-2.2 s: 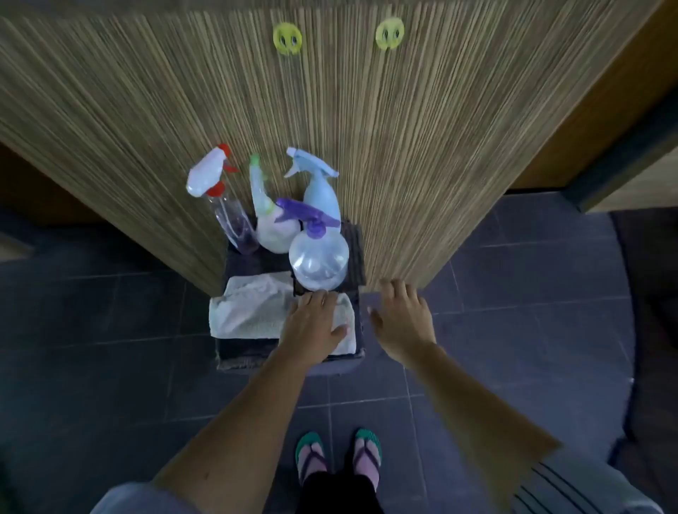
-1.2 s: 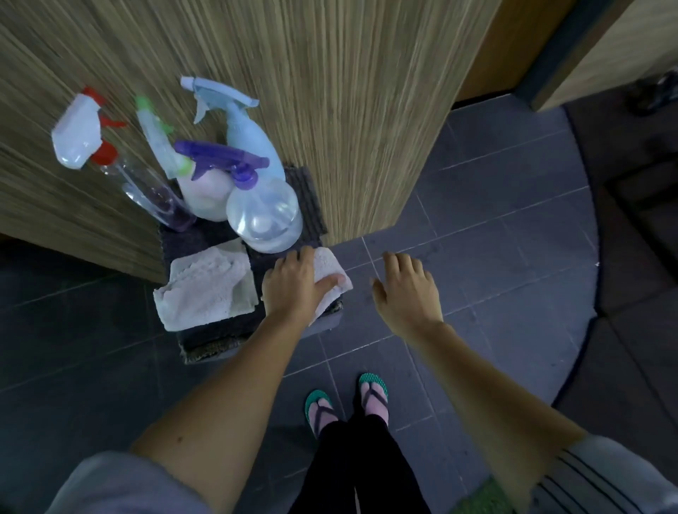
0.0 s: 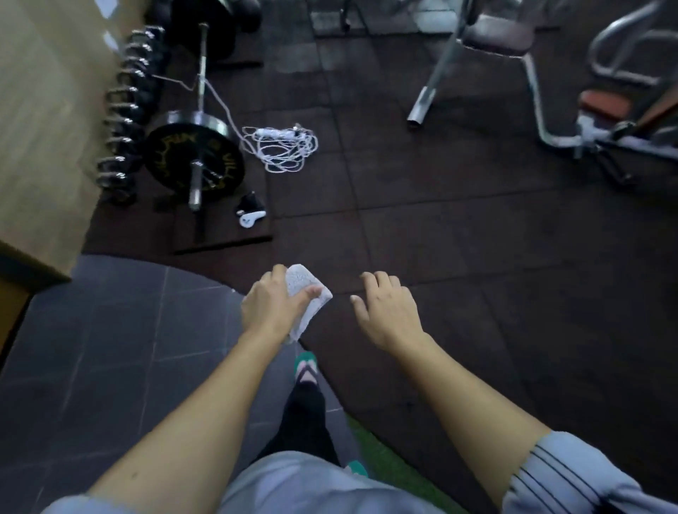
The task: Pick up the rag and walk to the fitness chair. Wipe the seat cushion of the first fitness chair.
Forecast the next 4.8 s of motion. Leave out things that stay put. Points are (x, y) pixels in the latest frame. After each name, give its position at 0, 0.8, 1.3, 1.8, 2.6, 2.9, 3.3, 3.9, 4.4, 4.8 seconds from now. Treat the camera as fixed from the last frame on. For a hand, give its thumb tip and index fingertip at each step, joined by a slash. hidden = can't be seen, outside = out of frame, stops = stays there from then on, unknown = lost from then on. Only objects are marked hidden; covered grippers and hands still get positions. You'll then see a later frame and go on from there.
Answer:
white rag: (298, 300) (464, 132) (520, 63) (526, 8) (509, 7) (492, 21) (488, 25) stops
left hand: (319, 284)/(286, 279) (483, 125)/(461, 123) (537, 55)/(515, 57) (540, 1)/(522, 3) (517, 6)/(506, 3) (501, 23)/(494, 19) (498, 23)/(492, 20) (490, 19)/(486, 16) (491, 21)/(488, 18) (495, 23)/(494, 19)
right hand: (354, 295)/(365, 279) (505, 142)/(518, 142) (554, 67)/(563, 67) (553, 14)/(560, 14) (531, 6)/(535, 4) (513, 23)/(518, 19) stops

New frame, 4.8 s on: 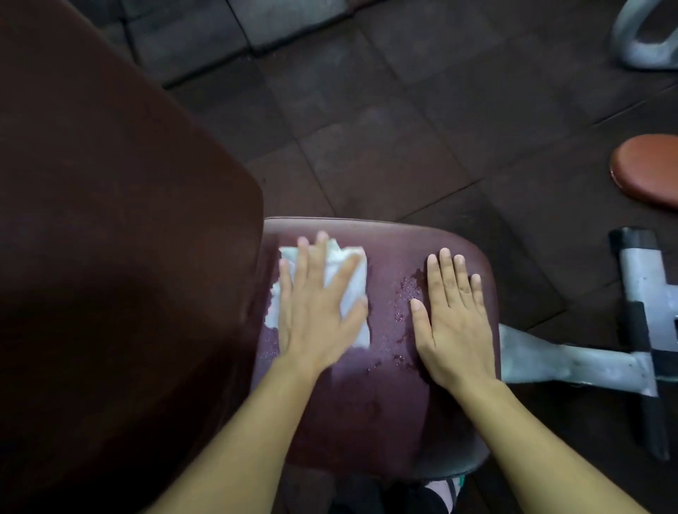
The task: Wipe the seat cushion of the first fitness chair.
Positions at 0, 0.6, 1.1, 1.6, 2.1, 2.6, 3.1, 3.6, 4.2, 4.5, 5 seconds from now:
white rag: (320, 294) (352, 251) (326, 316) (293, 351) (306, 331) (369, 264) (384, 313) (379, 313) (402, 327) (435, 264) (446, 294)
left hand: (358, 294)/(352, 252) (389, 251)/(388, 219) (359, 319)/(358, 275) (320, 339)/(313, 297) (338, 317)/(327, 277) (407, 264)/(408, 227) (430, 323)/(434, 280) (319, 268)/(317, 234) (322, 271)/(318, 234) (323, 273)/(318, 236) (327, 325)/(315, 281)
right hand: (417, 298)/(436, 256) (428, 310)/(452, 269) (416, 330)/(437, 284) (410, 348)/(428, 296) (427, 328)/(447, 278) (444, 326)/(466, 281) (450, 328)/(468, 283) (348, 305)/(380, 266) (371, 324)/(395, 273) (413, 254)/(449, 228) (427, 291)/(461, 251)

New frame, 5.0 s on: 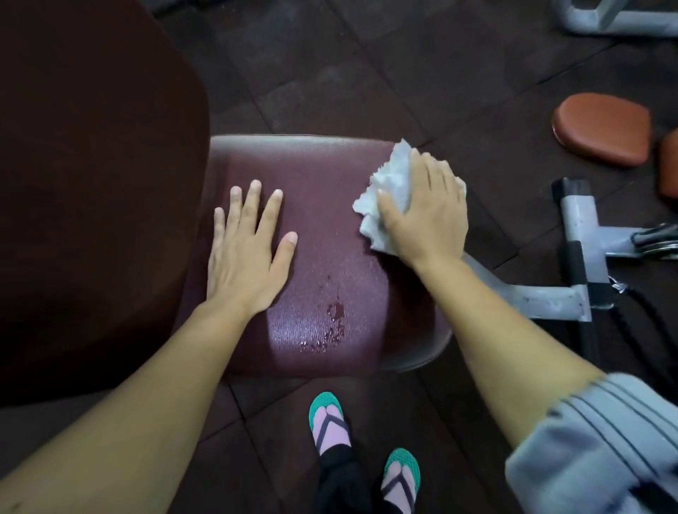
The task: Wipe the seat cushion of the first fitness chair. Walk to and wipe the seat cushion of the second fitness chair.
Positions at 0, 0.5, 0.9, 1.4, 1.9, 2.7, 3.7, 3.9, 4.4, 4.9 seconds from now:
white rag: (405, 198) (405, 263) (348, 292) (338, 274) (339, 254) (291, 342) hidden hidden hidden hidden
left hand: (288, 233)/(273, 192) (263, 298)/(250, 252) (252, 299)/(246, 253) (255, 296)/(252, 251) (367, 234)/(350, 188) (327, 321)/(303, 305) unknown
right hand: (386, 192)/(418, 157) (378, 261)/(402, 213) (321, 286)/(334, 239) (304, 270)/(318, 221) (409, 260)/(418, 215) (415, 312)/(431, 263) unknown

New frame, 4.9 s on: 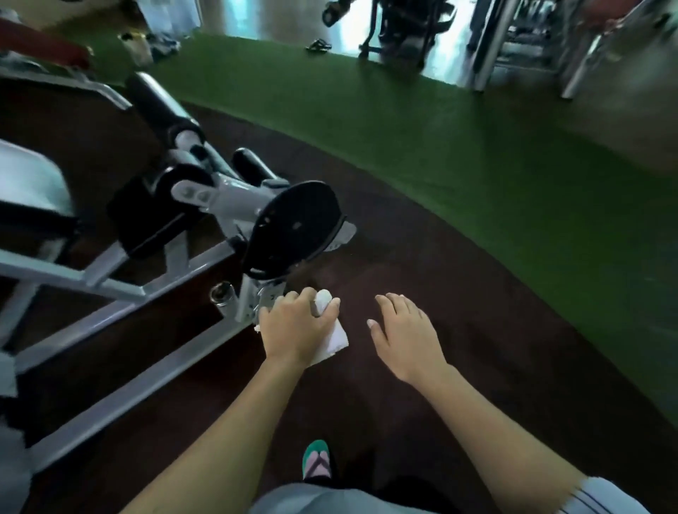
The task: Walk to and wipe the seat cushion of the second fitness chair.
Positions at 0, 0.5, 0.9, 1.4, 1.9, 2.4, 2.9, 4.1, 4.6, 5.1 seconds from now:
white rag: (312, 326) (390, 170) (394, 115) (370, 62) (323, 46) (249, 31) (175, 30) (69, 105) (139, 162) (170, 180)
left hand: (333, 299)/(316, 309) (402, 151)/(391, 164) (401, 96)/(390, 110) (371, 48)/(366, 61) (317, 33)/(316, 48) (242, 19)/(242, 34) (162, 20)/(167, 34) (49, 104)/(65, 114) (125, 169)/(139, 168) (156, 190)/(170, 193)
right hand: (372, 319)/(381, 296) (434, 167)/(438, 158) (424, 104)/(424, 99) (390, 49)/(387, 48) (332, 35)/(326, 35) (254, 20)/(248, 21) (171, 21)/(163, 24) (37, 103)/(29, 113) (95, 170)/(92, 182) (145, 201)/(146, 216)

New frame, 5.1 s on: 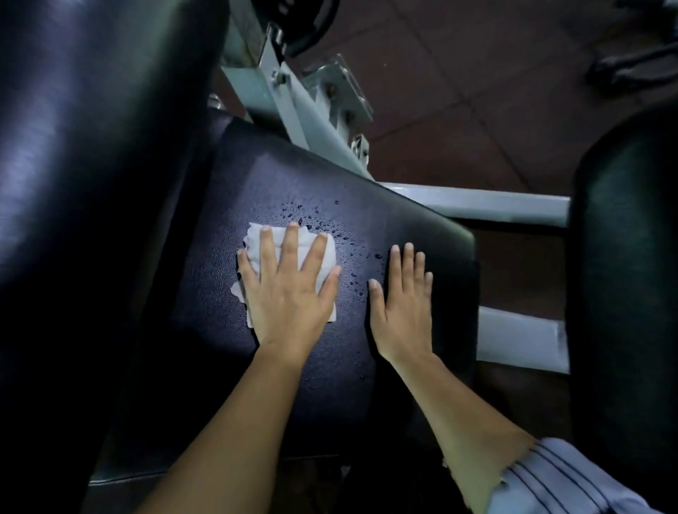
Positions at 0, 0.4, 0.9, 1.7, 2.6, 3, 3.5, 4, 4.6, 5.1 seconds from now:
white rag: (287, 276) (284, 269) (305, 243) (247, 188) (386, 227) (414, 231) (453, 248) (358, 263) (305, 295) (362, 328)
left hand: (333, 267)/(315, 237) (324, 269)/(316, 238) (343, 246)/(337, 217) (283, 181)/(267, 157) (424, 243)/(431, 220) (452, 254)/(462, 234) (468, 275)/(488, 271) (395, 271)/(395, 244) (350, 282)/(345, 254) (393, 346)/(402, 318)
right hand: (374, 278)/(397, 246) (378, 278)/(399, 246) (395, 258)/(411, 227) (391, 262)/(410, 232) (423, 295)/(451, 270) (426, 314)/(454, 289) (429, 320)/(458, 296) (428, 325)/(459, 299) (419, 357)/(450, 326) (420, 363)/(446, 329)

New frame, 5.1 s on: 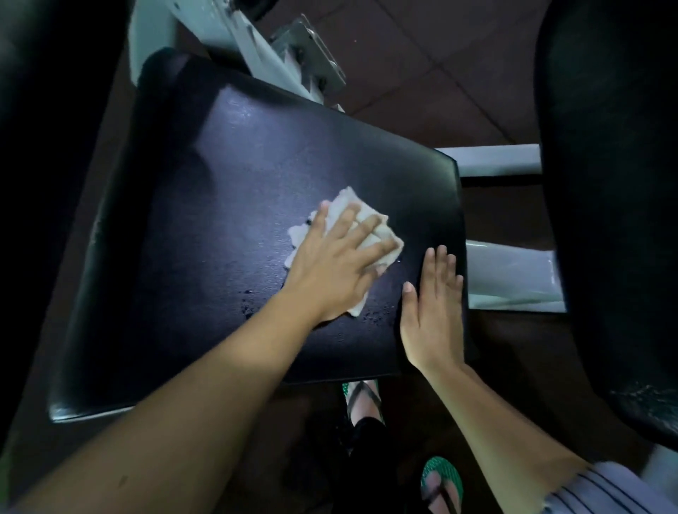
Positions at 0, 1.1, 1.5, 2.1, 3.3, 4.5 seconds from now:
white rag: (345, 250) (292, 283) (328, 289) (377, 254) (432, 258) (419, 346)
left hand: (379, 265)/(387, 241) (340, 285)/(338, 254) (254, 255)/(250, 218) (247, 262)/(241, 223) (297, 245)/(274, 203) (334, 289)/(322, 253)
right hand: (410, 283)/(434, 249) (390, 297)/(417, 262) (366, 275)/(388, 240) (346, 245)/(380, 208) (404, 243)/(452, 217) (380, 315)/(432, 309)

